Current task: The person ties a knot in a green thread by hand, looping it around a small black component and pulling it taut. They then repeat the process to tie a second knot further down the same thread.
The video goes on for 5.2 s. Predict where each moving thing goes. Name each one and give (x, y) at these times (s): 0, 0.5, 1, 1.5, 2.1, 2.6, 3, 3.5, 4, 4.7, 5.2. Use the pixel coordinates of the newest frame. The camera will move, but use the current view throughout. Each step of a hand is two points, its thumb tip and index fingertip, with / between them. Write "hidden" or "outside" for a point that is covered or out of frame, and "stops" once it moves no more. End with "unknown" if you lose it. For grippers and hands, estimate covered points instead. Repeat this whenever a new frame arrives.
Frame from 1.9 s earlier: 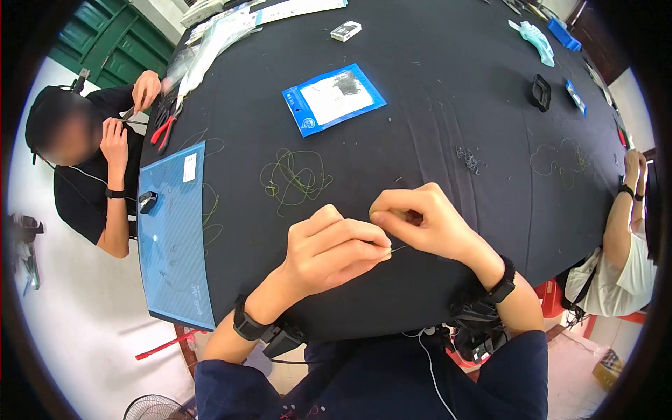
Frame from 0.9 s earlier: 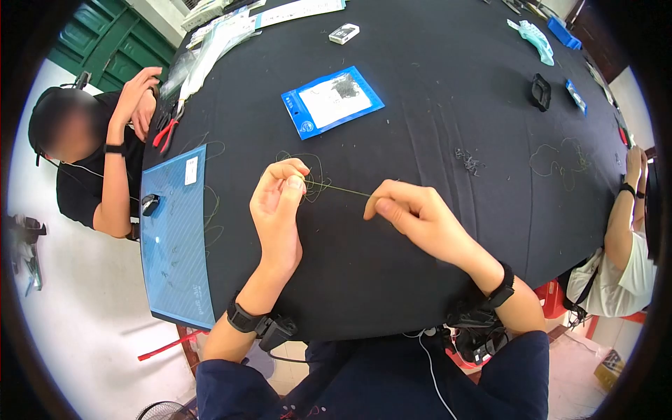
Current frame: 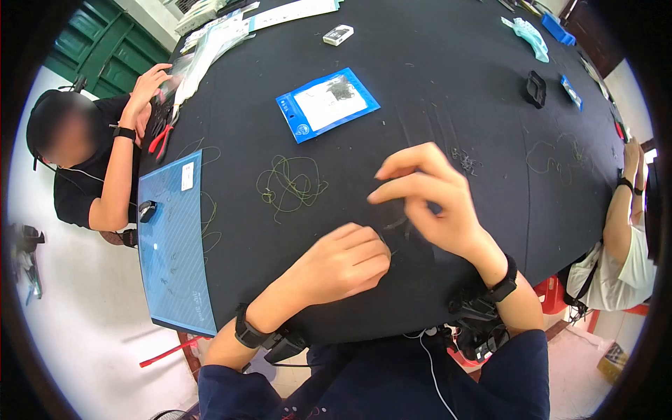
green thread with small black hook: (391, 239) (356, 204) (365, 216) (369, 218) (365, 224) (365, 224) (360, 217) (332, 134) (337, 115) (350, 196) (358, 188)
left hand: (375, 266)/(380, 268) (352, 226)/(352, 225) (358, 226)/(356, 223) (357, 224)/(355, 219) (357, 231)/(353, 226) (352, 228)/(347, 225) (339, 217)/(334, 215) (200, 158)/(204, 153) (186, 158)/(189, 152) (342, 242)/(344, 237) (369, 248)/(371, 234)
right hand: (412, 191)/(386, 193) (368, 237)/(365, 232) (372, 231)/(374, 225) (377, 228)/(381, 213) (371, 231)/(375, 222) (376, 231)/(380, 220) (380, 226)/(384, 215) (455, 138)/(457, 131) (491, 113)/(491, 115) (396, 215)/(386, 201) (372, 249)/(364, 239)

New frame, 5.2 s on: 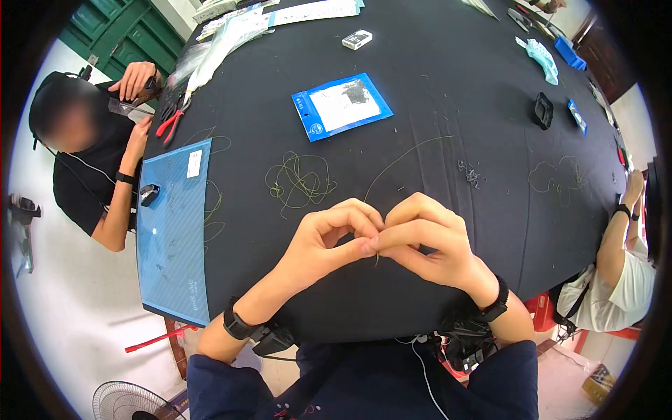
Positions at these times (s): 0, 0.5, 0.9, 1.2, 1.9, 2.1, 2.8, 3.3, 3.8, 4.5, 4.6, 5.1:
green thread with small black hook: (371, 191) (370, 190) (371, 189) (378, 220) (365, 223) (366, 226) (370, 253) (381, 219) (374, 221) (382, 225) (384, 229) (377, 230)
left hand: (377, 250)/(379, 237) (363, 216)/(364, 224) (368, 227)/(369, 229) (348, 266)/(340, 274) (264, 170)/(283, 218) (299, 174)/(314, 214) (363, 211)/(372, 192) (368, 221)/(368, 218) (366, 219)/(362, 224) (372, 232)/(371, 236) (371, 231)/(372, 237) (371, 234)/(371, 246)
right hand: (379, 251)/(374, 240) (383, 235)/(389, 229) (381, 231)/(386, 224) (414, 199)/(416, 200) (415, 193)/(418, 194) (410, 201)/(413, 202) (379, 248)/(383, 249) (394, 219)/(394, 215) (388, 220)/(392, 217) (393, 223)/(395, 220) (394, 229)/(397, 227) (385, 231)/(385, 227)

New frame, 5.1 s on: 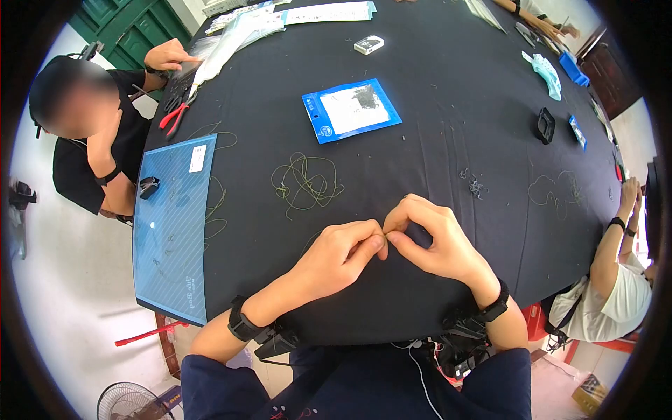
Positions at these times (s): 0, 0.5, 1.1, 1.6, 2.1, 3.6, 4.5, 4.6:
green thread with small black hook: (384, 235) (385, 242) (395, 226) (392, 230) (384, 229) (382, 253) (410, 225) (414, 228)
left hand: (378, 239)/(377, 251) (380, 242)/(382, 257) (367, 222)/(388, 228) (386, 239)/(384, 233) (377, 235)/(374, 232) (375, 246)/(381, 242) (379, 249)/(384, 248) (382, 262)/(389, 258)
right hand: (393, 236)/(393, 232) (391, 240)/(392, 234) (398, 233)/(400, 226) (396, 233)/(399, 224) (390, 233)/(392, 227) (376, 301)/(346, 279) (488, 156)/(476, 131) (489, 157)/(478, 136)

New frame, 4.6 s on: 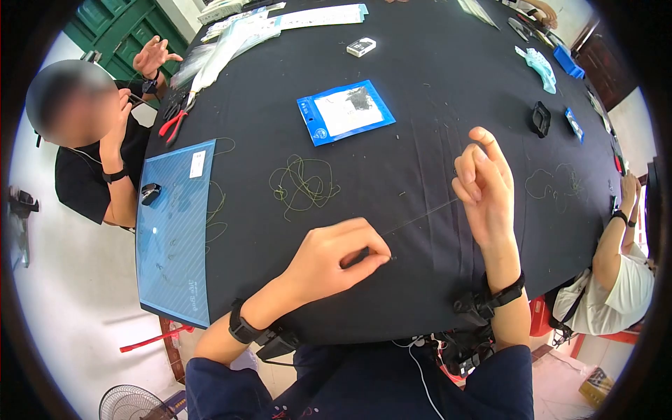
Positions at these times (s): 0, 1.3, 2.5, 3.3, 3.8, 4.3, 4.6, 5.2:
green thread with small black hook: (407, 224) (383, 233) (387, 233) (372, 229) (369, 231) (379, 229) (387, 246) (378, 231)
left hand: (378, 259)/(384, 255) (366, 236)/(364, 239) (369, 236)/(364, 240) (357, 223)/(357, 223) (358, 224)/(359, 223) (359, 230)/(362, 229) (371, 252)/(374, 251) (363, 234)/(364, 235)
right hand: (480, 151)/(468, 131) (393, 230)/(397, 223) (396, 222)/(392, 215) (382, 249)/(389, 244) (377, 257)/(384, 250) (395, 242)/(399, 238) (387, 230)/(392, 226) (382, 252)/(384, 249)

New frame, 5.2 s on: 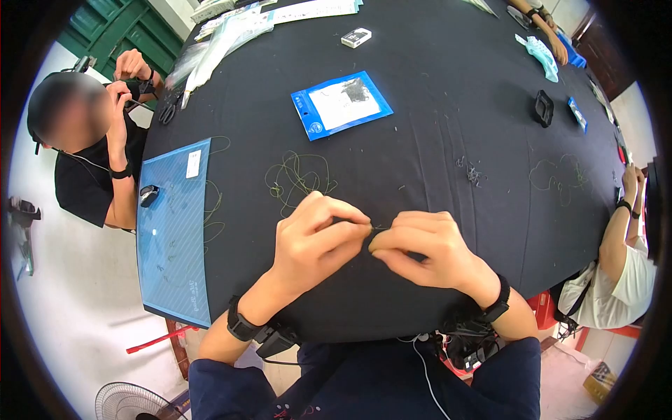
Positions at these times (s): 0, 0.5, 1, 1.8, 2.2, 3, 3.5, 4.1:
green thread with small black hook: (376, 228) (373, 236) (385, 240) (386, 241) (375, 233) (381, 238) (369, 237) (391, 259)
left hand: (360, 231)/(361, 232) (360, 237)/(363, 238) (370, 253)/(374, 253) (373, 255)/(373, 252) (362, 232)/(363, 228) (366, 242)/(368, 239) (360, 231)/(356, 233) (382, 265)/(381, 262)
right hand: (380, 250)/(381, 247) (378, 244)/(382, 239) (391, 234)/(390, 228) (390, 230)/(394, 225) (378, 259)/(382, 256) (386, 262)/(390, 258) (372, 254)/(374, 248) (384, 234)/(385, 228)

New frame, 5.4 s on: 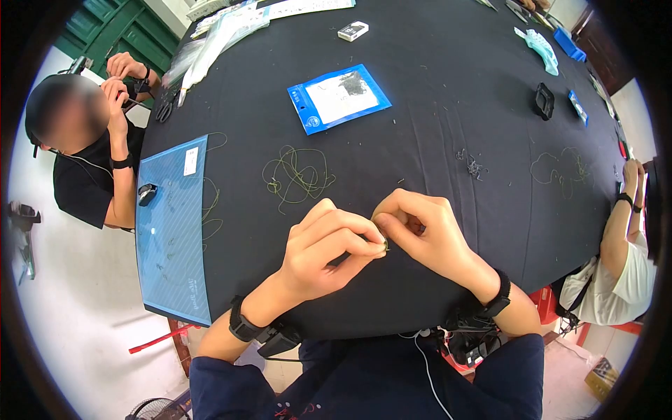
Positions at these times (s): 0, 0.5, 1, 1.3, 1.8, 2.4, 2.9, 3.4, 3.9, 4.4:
green thread with small black hook: (384, 241) (389, 237) (377, 238) (368, 235) (366, 234) (370, 237) (388, 238) (381, 243) (347, 222) (345, 215)
left hand: (377, 246)/(370, 250) (373, 237)/(366, 239) (364, 226)/(365, 230) (360, 223)/(357, 225) (361, 222)/(354, 224) (361, 226)/(360, 226) (374, 251)/(376, 251) (374, 243)/(366, 247) (338, 219)/(334, 214) (322, 201)/(319, 198)
right hand: (380, 220)/(383, 218) (394, 215)/(394, 213) (379, 253)/(380, 249) (379, 250)/(385, 245) (372, 264)/(375, 258) (379, 264)/(369, 261) (394, 218)/(392, 212) (378, 230)/(380, 226) (363, 248)/(361, 240) (372, 233)/(362, 233)

